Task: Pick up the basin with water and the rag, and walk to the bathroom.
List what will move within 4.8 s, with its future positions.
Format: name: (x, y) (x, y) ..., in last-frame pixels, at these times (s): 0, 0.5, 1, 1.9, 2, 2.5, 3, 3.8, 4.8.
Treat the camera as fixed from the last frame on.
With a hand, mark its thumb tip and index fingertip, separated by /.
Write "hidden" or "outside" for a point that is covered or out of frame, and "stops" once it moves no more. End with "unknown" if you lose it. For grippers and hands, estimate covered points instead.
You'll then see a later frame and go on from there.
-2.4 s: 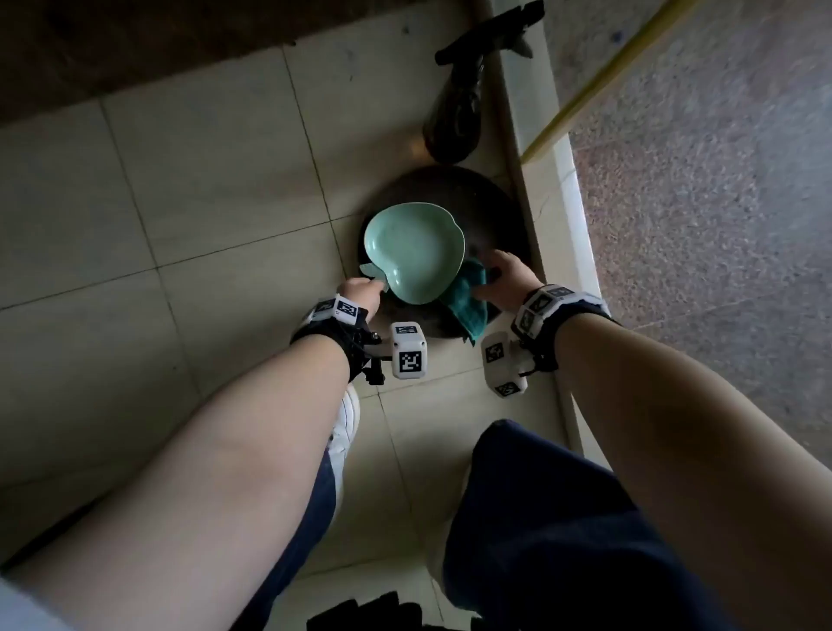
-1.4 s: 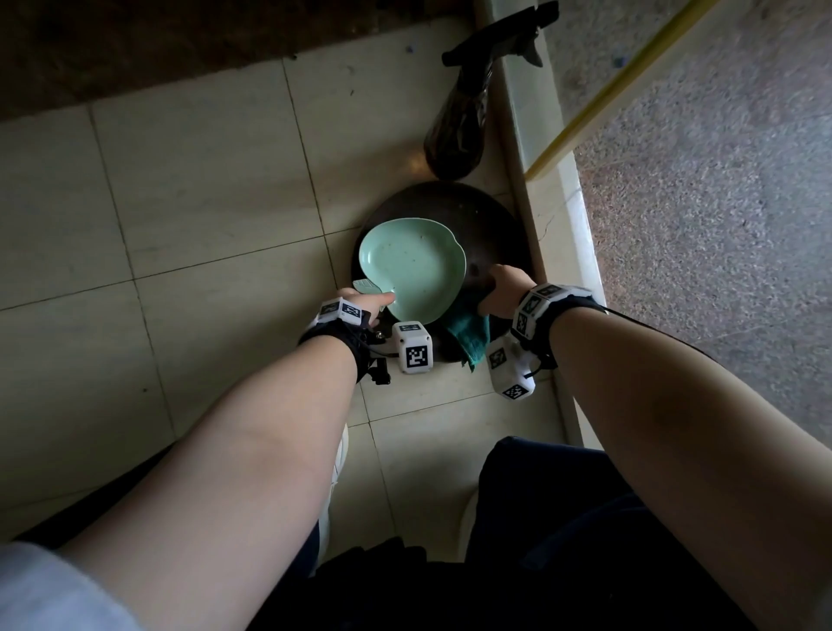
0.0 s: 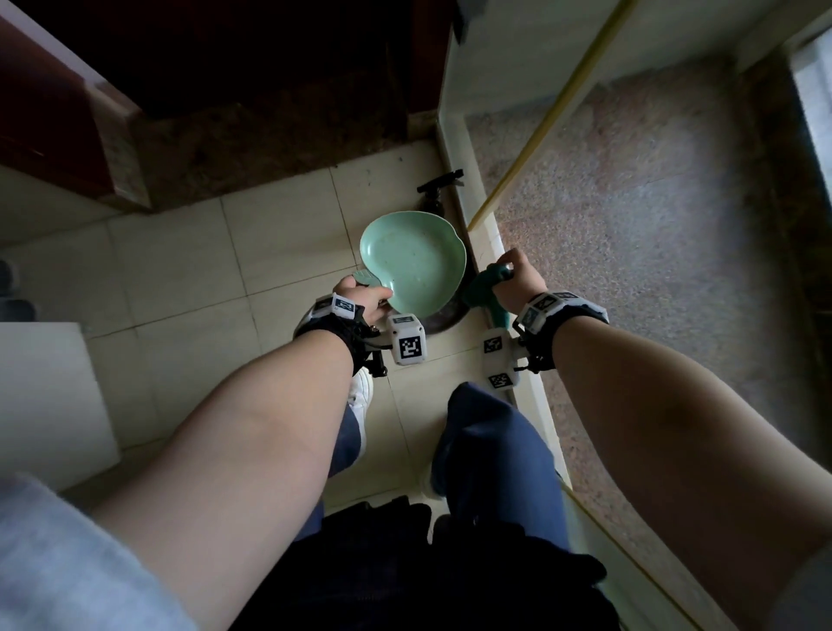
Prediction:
mint green apple-shaped basin: (413, 260) (488, 243) outside outside outside outside outside outside hidden
dark green rag: (486, 288) (721, 317) outside outside outside outside outside outside outside
left hand: (392, 295)/(379, 284) (428, 286)/(394, 271) (663, 323)/(640, 278) outside outside outside outside outside outside
right hand: (505, 286)/(496, 268) (733, 351)/(724, 278) outside outside outside outside unknown

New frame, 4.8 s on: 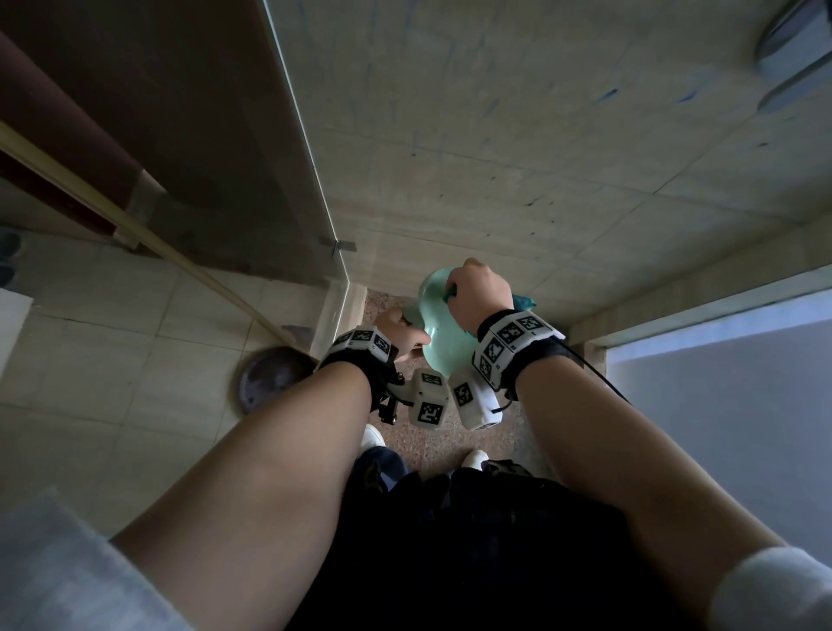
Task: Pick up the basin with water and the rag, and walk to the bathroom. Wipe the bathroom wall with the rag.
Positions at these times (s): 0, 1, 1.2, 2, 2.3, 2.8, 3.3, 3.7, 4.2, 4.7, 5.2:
mint green apple-shaped basin: (443, 323) (438, 316) (428, 325) (400, 324) (402, 328) (404, 329) (404, 329) (404, 329) (404, 329) hidden hidden
dark green rag: (519, 303) (484, 285) (471, 294) (434, 323) (436, 335) (436, 334) (445, 328) (464, 304) (484, 153) outside hidden
left hand: (428, 342)/(431, 330) (417, 342)/(413, 331) (420, 348)/(413, 344) (396, 338)/(390, 336) (398, 341)/(393, 341) (393, 344)/(385, 347) (399, 331)/(377, 331) (403, 313)/(382, 310) (387, 155)/(364, 148) outside unknown
right hand: (460, 287)/(454, 288) (484, 286)/(480, 285) (468, 295)/(464, 291) (432, 316)/(431, 312) (434, 327)/(434, 324) (433, 326)/(433, 323) (439, 318)/(437, 315) (455, 291)/(455, 287) (467, 127)/(461, 120) outside unknown

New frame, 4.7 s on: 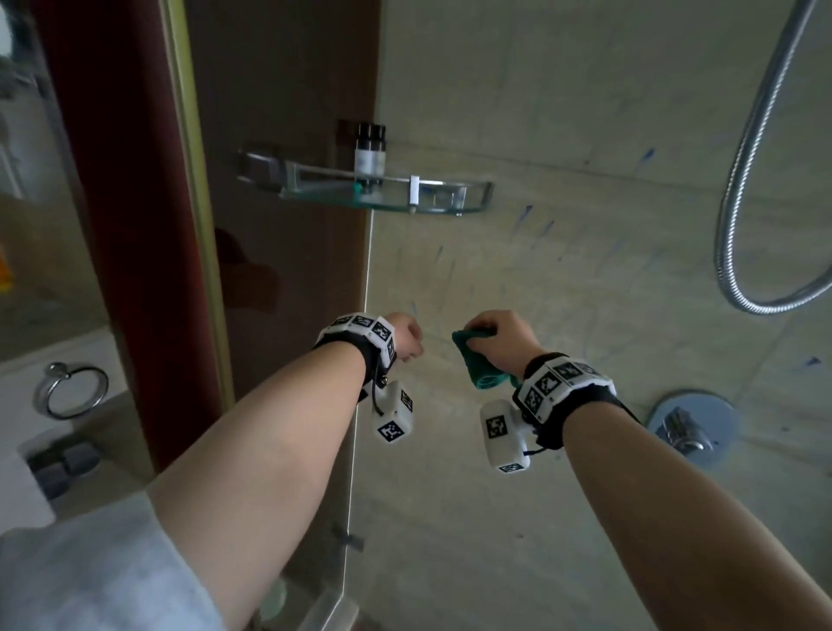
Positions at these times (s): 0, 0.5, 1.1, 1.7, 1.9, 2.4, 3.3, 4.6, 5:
dark green rag: (480, 360) (567, 138) (618, 12) outside outside outside outside outside outside
left hand: (417, 351)/(416, 342) (486, 239)/(494, 227) (538, 48)/(532, 7) (475, 7)/outside outside outside (464, 21)/outside (466, 22)/outside (464, 18)/outside
right hand: (470, 338)/(464, 333) (574, 141)/(571, 119) (626, 1)/outside outside outside outside outside outside outside

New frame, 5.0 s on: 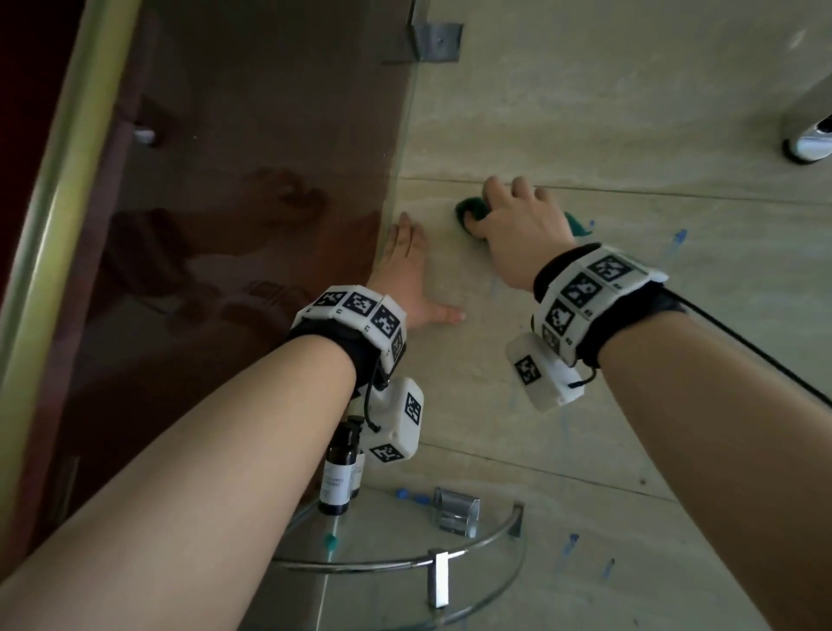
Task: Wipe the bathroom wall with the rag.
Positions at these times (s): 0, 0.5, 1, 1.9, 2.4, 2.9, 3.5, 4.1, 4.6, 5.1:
dark green rag: (473, 212) (471, 244) (457, 277) (492, 266) (508, 255) (502, 275) (491, 317) (549, 208) (629, 195) (612, 205)
left hand: (464, 314)/(409, 220) (463, 315)/(409, 222) (463, 316)/(410, 222) (465, 317)/(412, 223) (464, 316)/(413, 225) (465, 316)/(415, 227) (465, 314)/(416, 226) (474, 309)/(440, 224) (535, 237)/(486, 179) (531, 256)/(485, 183)
right hand: (490, 231)/(465, 217) (493, 260)/(468, 249) (478, 282)/(463, 275) (510, 272)/(494, 268) (523, 263)/(511, 261) (513, 284)/(504, 286) (510, 304)/(492, 304) (570, 249)/(545, 199) (652, 240)/(632, 195) (628, 233)/(610, 214)

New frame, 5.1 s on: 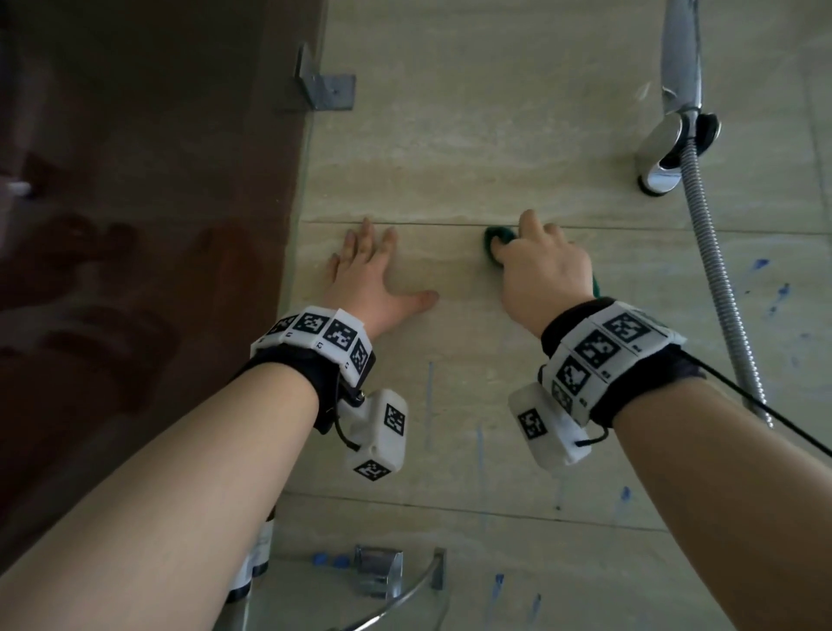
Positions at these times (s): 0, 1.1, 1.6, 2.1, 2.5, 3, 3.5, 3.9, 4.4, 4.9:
dark green rag: (501, 239) (482, 286) (459, 324) (486, 383) (602, 268) (571, 252) (536, 235) (574, 236) (573, 260) (577, 249)
left hand: (435, 291)/(386, 223) (437, 291)/(386, 222) (435, 291)/(386, 223) (462, 277)/(419, 214) (514, 277)/(466, 208) (513, 284)/(473, 211) (495, 260)/(459, 208) (465, 258)/(439, 211) (481, 262)/(437, 214) (479, 263)/(438, 217)
right hand: (516, 264)/(502, 247) (500, 306)/(484, 298) (488, 328)/(477, 327) (505, 364)/(498, 370) (620, 306)/(597, 255) (581, 277)/(560, 251) (548, 269)/(530, 237) (572, 278)/(579, 236) (581, 291)/(579, 255) (587, 280)/(579, 238)

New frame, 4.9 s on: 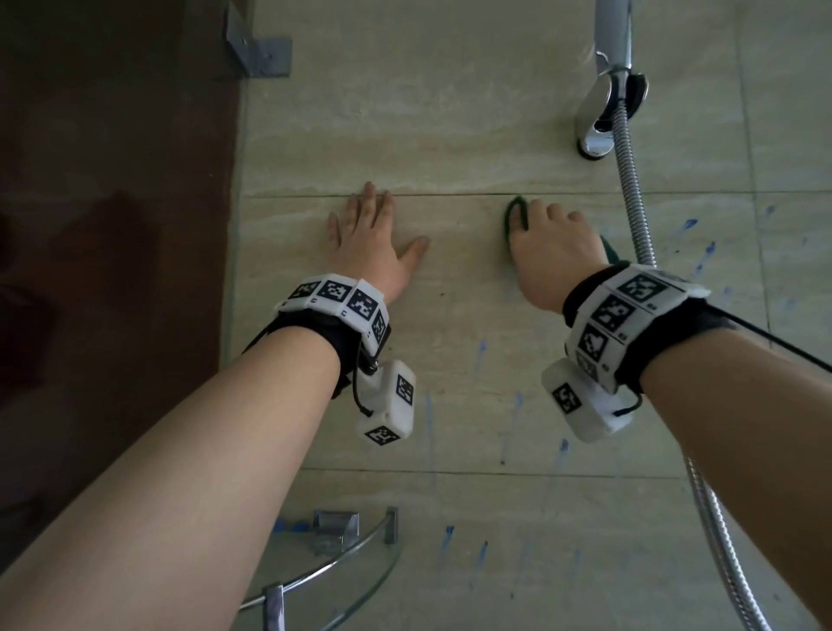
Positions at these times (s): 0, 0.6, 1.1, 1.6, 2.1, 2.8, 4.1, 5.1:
dark green rag: (517, 215) (441, 312) (443, 315) (477, 294) (465, 331) (472, 295) (369, 372) (393, 413)
left hand: (423, 233)/(382, 187) (419, 233)/(384, 187) (421, 238)/(385, 192) (420, 240)/(388, 196) (428, 254)/(396, 207) (414, 276)/(390, 223) (344, 271)/(313, 228) (338, 281)/(316, 245)
right hand: (526, 245)/(520, 205) (467, 325)/(418, 295) (466, 328)/(421, 292) (494, 320)/(466, 266) (489, 361)/(463, 307) (482, 323)/(472, 273) (397, 385)/(381, 385) (401, 403)/(362, 398)

